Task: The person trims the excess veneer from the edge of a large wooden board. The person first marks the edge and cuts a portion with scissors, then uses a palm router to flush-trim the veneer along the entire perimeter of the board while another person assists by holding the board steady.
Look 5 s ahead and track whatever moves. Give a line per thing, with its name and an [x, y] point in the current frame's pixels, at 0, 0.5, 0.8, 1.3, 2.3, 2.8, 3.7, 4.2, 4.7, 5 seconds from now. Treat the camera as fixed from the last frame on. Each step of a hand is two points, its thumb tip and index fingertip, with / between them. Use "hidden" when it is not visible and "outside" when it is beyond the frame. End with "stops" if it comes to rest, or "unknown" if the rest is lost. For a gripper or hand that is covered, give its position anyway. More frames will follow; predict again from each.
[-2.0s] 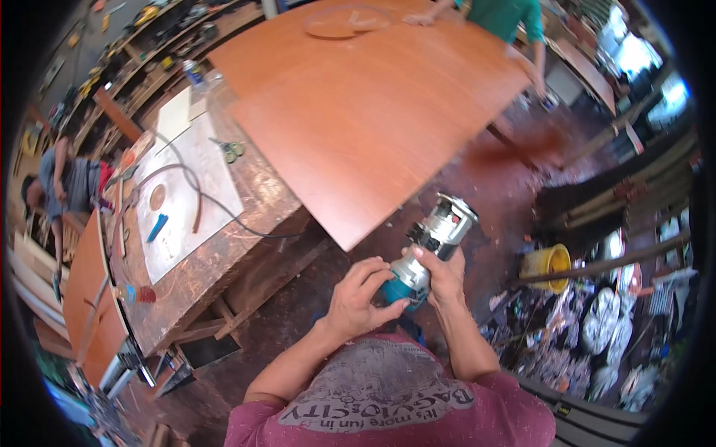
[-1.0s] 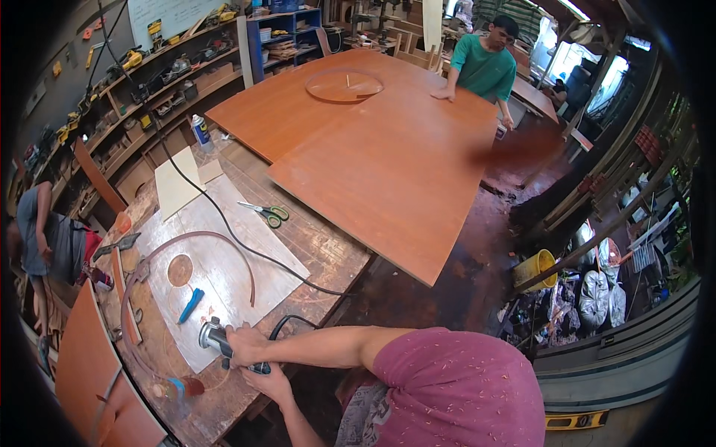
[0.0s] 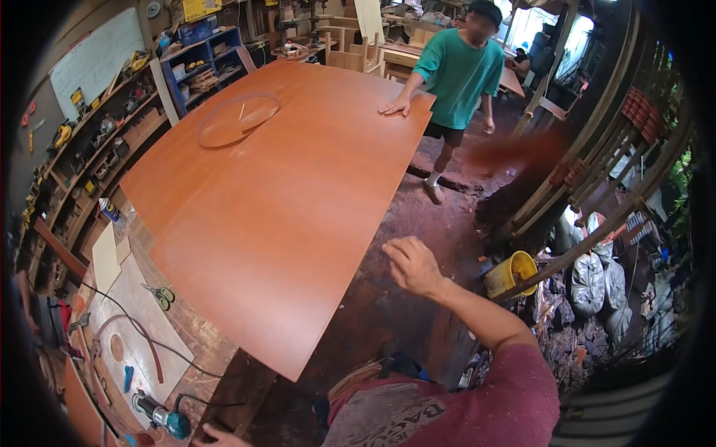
large orange veneered board: [293, 218] [307, 202] [308, 194] [314, 195] [237, 120] [215, 102] [275, 65] [296, 109] [337, 90] [319, 97]
left hand: [207, 421]/[195, 437] [269, 368]/[270, 364] [266, 378]/[270, 375] [280, 395]/[281, 389] [292, 279]/[287, 253] [290, 184]/[260, 185] outside/[127, 1] unknown
right hand: [390, 265]/[382, 248] [385, 202]/[373, 190] [384, 205]/[369, 193] [392, 209]/[376, 198] [382, 19]/[366, 12] outside [377, 17]/[364, 20] [429, 30]/[416, 30] [476, 53]/[466, 49] [487, 62]/[471, 58]

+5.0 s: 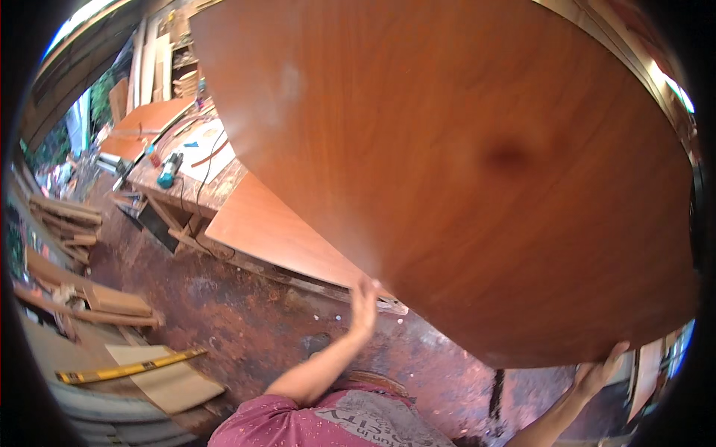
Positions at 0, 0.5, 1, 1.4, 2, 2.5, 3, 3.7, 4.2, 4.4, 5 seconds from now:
large orange veneered board: [459, 179] [459, 185] [465, 173] [440, 157] [372, 132] [398, 155] [418, 190] [419, 183] [428, 255] stops
left hand: [376, 273]/[362, 267] [388, 290]/[416, 281] [393, 287]/[418, 278] [391, 288]/[420, 281] [412, 299]/[433, 300] [388, 301]/[402, 295] [312, 315]/[314, 302] [133, 164]/[133, 159] [293, 92]/[283, 106] [351, 129]/[335, 137] [373, 162]/[358, 167]
right hand: [626, 347]/[626, 322] [611, 362]/[616, 335] unknown

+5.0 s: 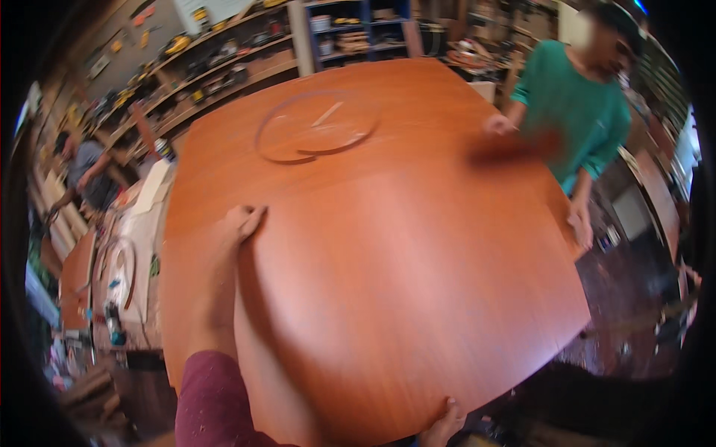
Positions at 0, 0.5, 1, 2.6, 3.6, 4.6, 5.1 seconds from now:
large orange veneered board: [386, 291] [347, 284] [334, 289] [255, 299] [289, 327] [306, 318] [312, 307]
left hand: [265, 203]/[256, 216] [240, 277]/[235, 261] [189, 421]/[187, 413] [105, 346]/[105, 339] [221, 348]/[220, 321] [217, 352]/[217, 324] [215, 351]/[216, 325]
right hand: [450, 400]/[454, 396] [422, 376]/[429, 365] [419, 384]/[432, 369] [179, 389]/[186, 391] [256, 430]/[281, 427] [275, 415]/[276, 415] [322, 416]/[320, 406]

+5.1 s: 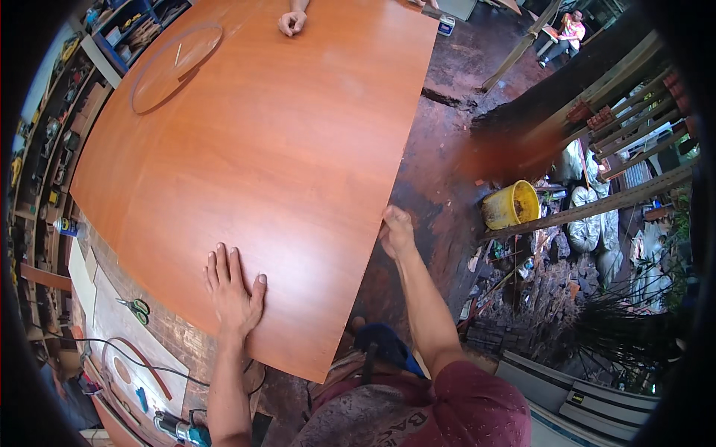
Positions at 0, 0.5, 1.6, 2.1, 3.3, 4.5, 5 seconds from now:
teal and silver palm router: [181, 429] [181, 429] [181, 429] [181, 429] [354, 317] [474, 76] [476, 68]
large orange veneered board: [280, 184] [288, 171] [273, 162] [284, 154] stops
left hand: [256, 276]/[230, 248] [257, 290]/[227, 260] [253, 327]/[228, 319] [186, 432]/[190, 431] [400, 351]/[359, 350] [483, 106]/[458, 84] [490, 106]/[465, 91]
right hand: [387, 201]/[376, 204] [409, 116]/[398, 127] [397, 190]/[380, 204] [379, 307]/[378, 301] [413, 359]/[373, 326] [472, 70]/[454, 77] [464, 61]/[442, 69]

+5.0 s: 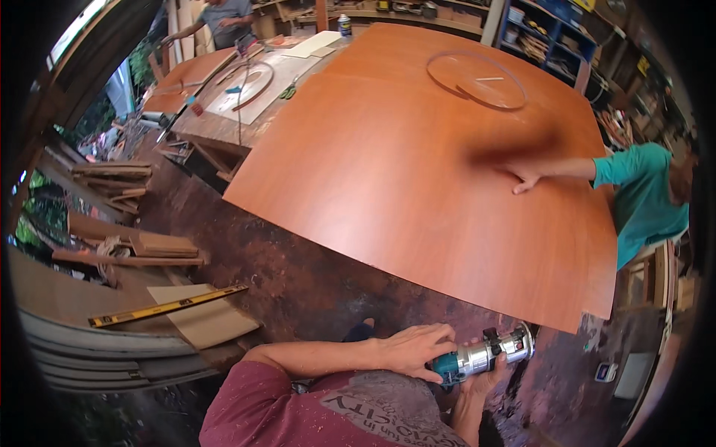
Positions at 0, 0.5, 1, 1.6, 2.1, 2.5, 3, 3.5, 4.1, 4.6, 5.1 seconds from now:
teal and silver palm router: [481, 356] [399, 326] [324, 354] [571, 378] [583, 355] [585, 346] [587, 338] [584, 333] [576, 330] [557, 326] [540, 321]
black router power cord: [239, 117] [364, 304] [421, 370] [324, 349] [332, 275] [332, 282] [324, 291] [315, 289] [297, 278] [294, 272] [293, 267]
left hand: [437, 377]/[455, 346] [323, 278]/[313, 267] [334, 245]/[322, 254] [222, 221]/[229, 213] [269, 200]/[282, 190] [277, 200]/[288, 197] [294, 201]/[298, 197] [296, 198]/[299, 194] [284, 191]/[284, 181] [286, 185]/[288, 175] [290, 188]/[293, 173]
right hand: [506, 354]/[499, 331] [459, 327]/[441, 303] [565, 422]/[555, 382] [574, 376]/[587, 376] [561, 362]/[586, 353] [561, 360]/[585, 349] [561, 361]/[586, 352] [559, 357]/[585, 350] [554, 359]/[581, 351] [539, 361]/[568, 356] [531, 358]/[561, 352]

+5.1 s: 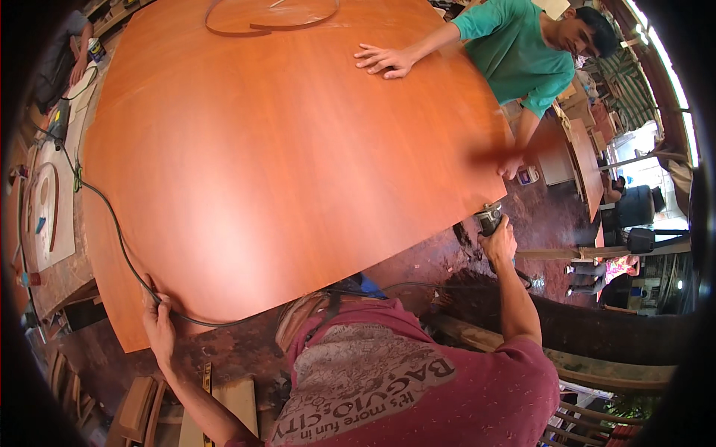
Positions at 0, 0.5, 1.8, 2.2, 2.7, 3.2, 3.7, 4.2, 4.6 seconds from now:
teal and silver palm router: [493, 226] [482, 230] [442, 253] [438, 255] [460, 247] [461, 242] [452, 249] [436, 257] [424, 264]
black router power cord: [224, 324] [211, 330] [182, 330] [173, 334] [159, 343] [155, 341] [152, 348] [147, 347] [141, 346]
left hand: [163, 296]/[149, 276] [166, 303]/[154, 280] [170, 314]/[171, 310] [162, 320]/[164, 320] [118, 314]/[117, 300] [104, 307]/[113, 307] [108, 308]/[116, 309] [111, 310]/[118, 316] [113, 311]/[120, 316]
right hand: [483, 235]/[505, 214] [471, 240]/[495, 218] [432, 263]/[460, 240] [428, 263]/[456, 242] [453, 253]/[479, 234] [452, 250]/[477, 229] [443, 257]/[468, 234] [425, 269]/[452, 245] [413, 276]/[442, 251]

